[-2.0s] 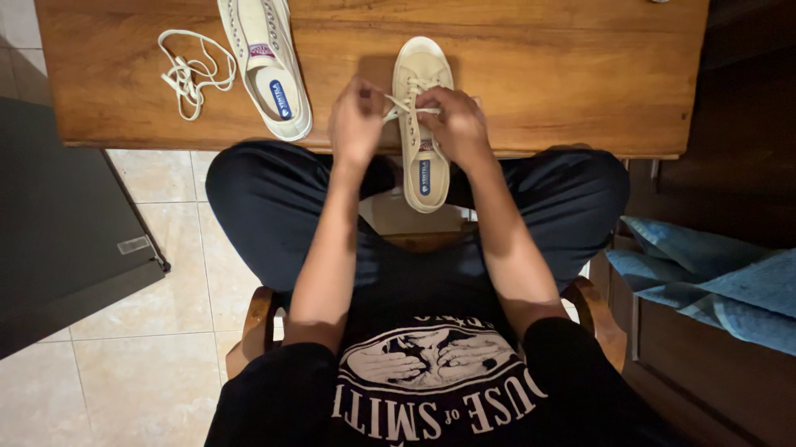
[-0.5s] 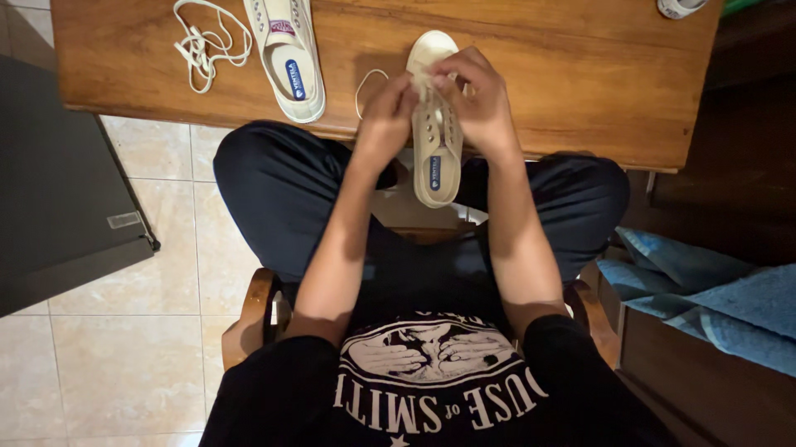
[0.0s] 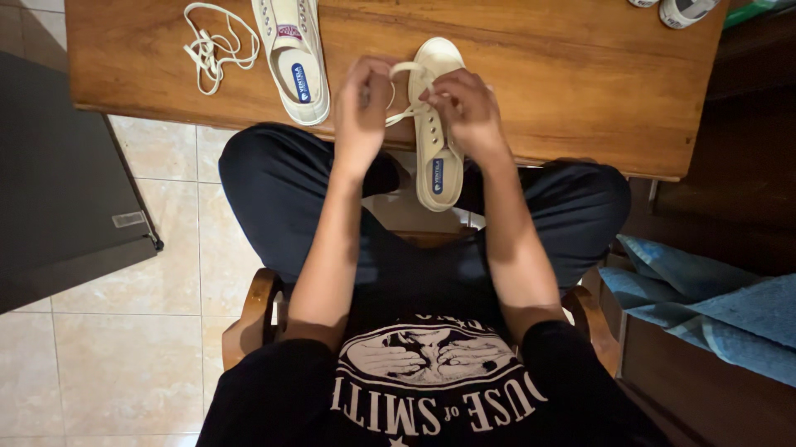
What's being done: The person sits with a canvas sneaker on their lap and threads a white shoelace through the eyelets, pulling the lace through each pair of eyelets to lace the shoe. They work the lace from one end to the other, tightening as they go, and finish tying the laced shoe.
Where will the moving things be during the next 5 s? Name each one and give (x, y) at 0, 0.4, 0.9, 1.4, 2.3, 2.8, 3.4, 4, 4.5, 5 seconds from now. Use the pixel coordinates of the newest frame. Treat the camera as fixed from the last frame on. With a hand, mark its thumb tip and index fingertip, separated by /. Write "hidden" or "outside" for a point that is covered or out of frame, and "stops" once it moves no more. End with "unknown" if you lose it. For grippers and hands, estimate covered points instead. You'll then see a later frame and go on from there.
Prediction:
white shoelace: (408, 89) (428, 93) (393, 110) (411, 111) (437, 88) (431, 90) (435, 100) stops
left hand: (386, 78)/(393, 80) (424, 98)/(415, 89) (360, 118)/(349, 109) (399, 117)/(393, 99) (381, 73)/(376, 72) (379, 90)/(366, 60) (471, 94)/(472, 91) (442, 104)/(441, 104) (447, 118)/(444, 114) (453, 116)/(451, 111)
right hand: (428, 96)/(428, 91) (456, 74)/(451, 61) (438, 101)/(432, 90) (428, 105)/(427, 100) (541, 56)/(527, 64) (551, 56)/(541, 55) (473, 108)/(487, 46) (458, 145)/(463, 90) (468, 127)/(465, 100) (465, 122)/(463, 105)

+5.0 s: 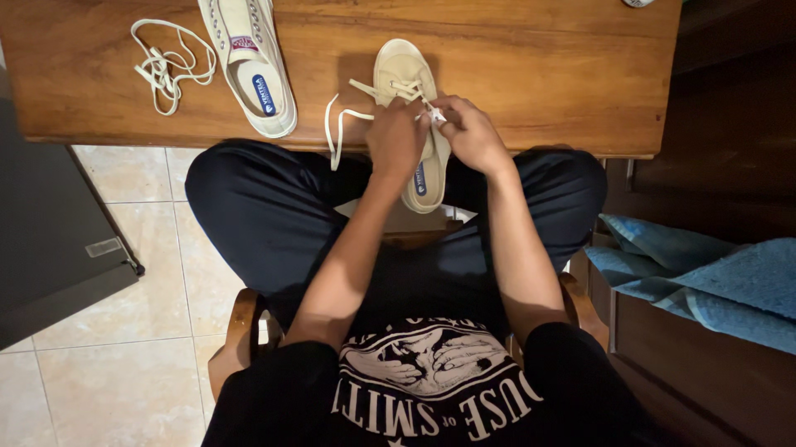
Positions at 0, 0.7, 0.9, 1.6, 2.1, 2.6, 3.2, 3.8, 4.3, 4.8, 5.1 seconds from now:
white shoelace: (408, 99) (417, 105) (418, 105) (439, 105) (442, 105) (446, 104) (442, 85) (440, 98) (448, 93) (465, 107) (444, 113)
left hand: (426, 116)/(423, 111) (417, 109)/(413, 101) (413, 104)/(413, 94) (436, 108)/(433, 105) (435, 114)/(439, 99) (442, 108)/(442, 99) (423, 115)/(431, 75) (412, 158)/(406, 115) (414, 153)/(398, 112) (406, 142)/(390, 104) (411, 147)/(391, 105)
right hand: (439, 121)/(436, 104) (471, 86)/(466, 90) (438, 115)/(442, 113) (478, 92)/(483, 77) (474, 88)/(463, 85) (433, 122)/(431, 108) (464, 94)/(469, 69) (498, 107)/(492, 55) (549, 68)/(536, 59) (575, 63)/(567, 69) (491, 94)/(487, 93)

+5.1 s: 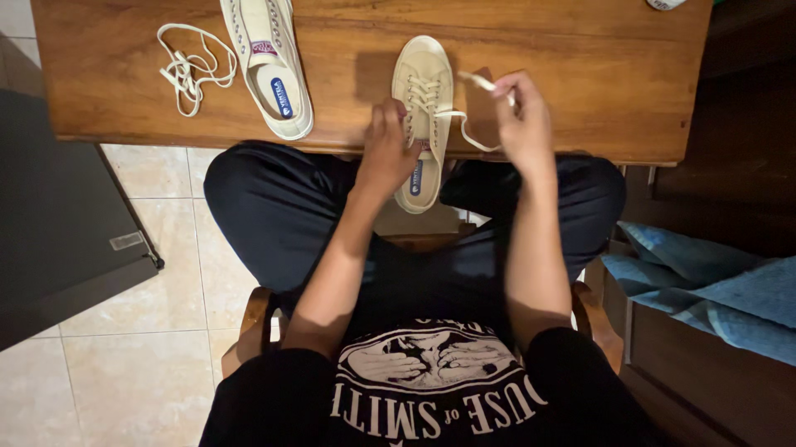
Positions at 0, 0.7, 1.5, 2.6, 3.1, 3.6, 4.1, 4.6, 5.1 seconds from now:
white shoelace: (453, 112) (429, 102) (422, 98) (436, 102) (425, 101) stops
right hand: (501, 93)/(496, 92) (446, 111)/(451, 106) (426, 119)/(427, 114) (465, 105)/(466, 105) (442, 119)/(442, 114) (425, 118)/(429, 117) (425, 114)/(422, 117) (427, 118)/(423, 119) (422, 127)/(422, 122)

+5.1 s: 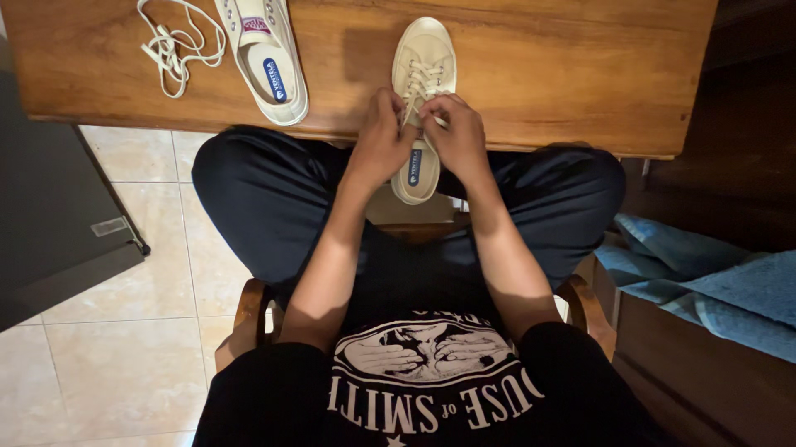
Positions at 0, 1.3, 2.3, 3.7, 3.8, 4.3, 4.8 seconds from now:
white shoelace: (423, 87) (424, 86) (416, 98) (404, 103) (406, 100) (415, 82) (417, 84)
left hand: (410, 124)/(398, 102) (404, 107)/(400, 104) (378, 80)/(390, 85) (395, 117)/(394, 104) (405, 113)/(400, 89) (361, 82)/(353, 84) (335, 94)/(332, 77)
right hand: (426, 116)/(425, 111) (420, 109)/(423, 102) (428, 130)/(429, 95) (400, 83)/(403, 68) (407, 79)/(408, 60) (502, 49)/(499, 40) (528, 41)/(562, 8)

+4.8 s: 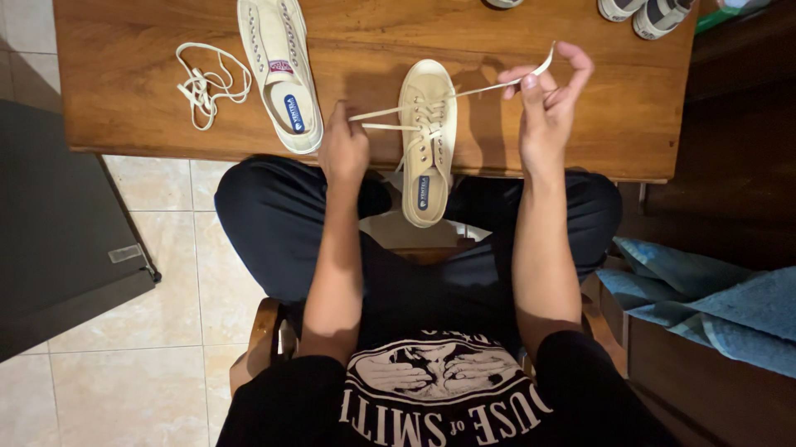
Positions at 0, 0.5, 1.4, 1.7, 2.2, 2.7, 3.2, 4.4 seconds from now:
white shoelace: (428, 112) (449, 117) (431, 117) (431, 117) (438, 129) (437, 132) (436, 125) (429, 125)
left hand: (352, 121)/(350, 106) (434, 100)/(453, 102) (433, 112)/(431, 118) (446, 128)/(441, 126) (451, 150)/(443, 144) (445, 151)/(436, 145) (444, 146)/(439, 144) (450, 145)/(446, 145)
right hand: (528, 74)/(557, 46) (466, 104)/(474, 61) (455, 157)/(454, 126) (456, 154)/(453, 131) (452, 133)/(454, 129) (457, 136)/(459, 126) (446, 171)/(454, 135) (462, 141)/(456, 140)

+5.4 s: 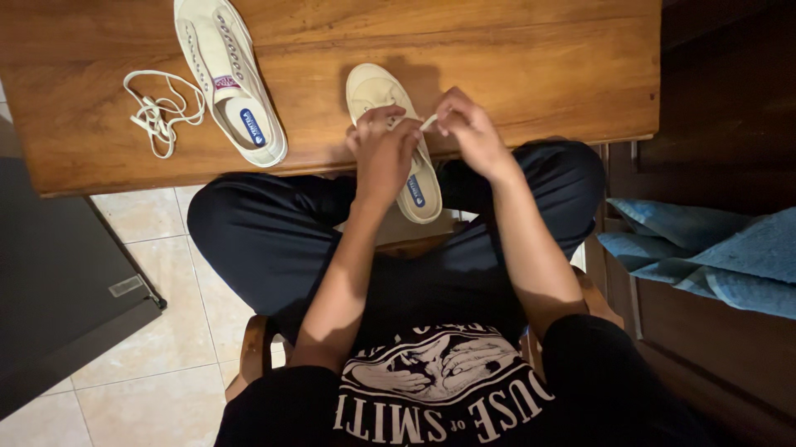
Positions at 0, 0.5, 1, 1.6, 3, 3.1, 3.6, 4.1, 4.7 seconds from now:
cream canvas sneaker: (396, 144) (403, 144) (407, 144) (408, 148) (389, 148) (389, 148) (389, 142) (395, 139) (391, 127)
white shoelace: (417, 123) (434, 114) (450, 110) (455, 85) (388, 105) (398, 116) (401, 117) (393, 119) (391, 107)
left hand: (417, 135)/(420, 127) (444, 121)/(444, 112) (434, 125)/(435, 122) (433, 83)/(441, 91) (381, 86)/(389, 85) (396, 100)/(406, 106) (406, 128)/(396, 108) (411, 171)/(387, 140) (379, 149)/(371, 137)
right hand: (442, 119)/(443, 124) (445, 122)/(439, 111) (480, 72)/(471, 87) (485, 98)/(514, 52) (432, 101)/(421, 84) (425, 95)/(404, 80) (429, 88)/(420, 94) (412, 143)/(417, 144) (400, 134)/(402, 134)

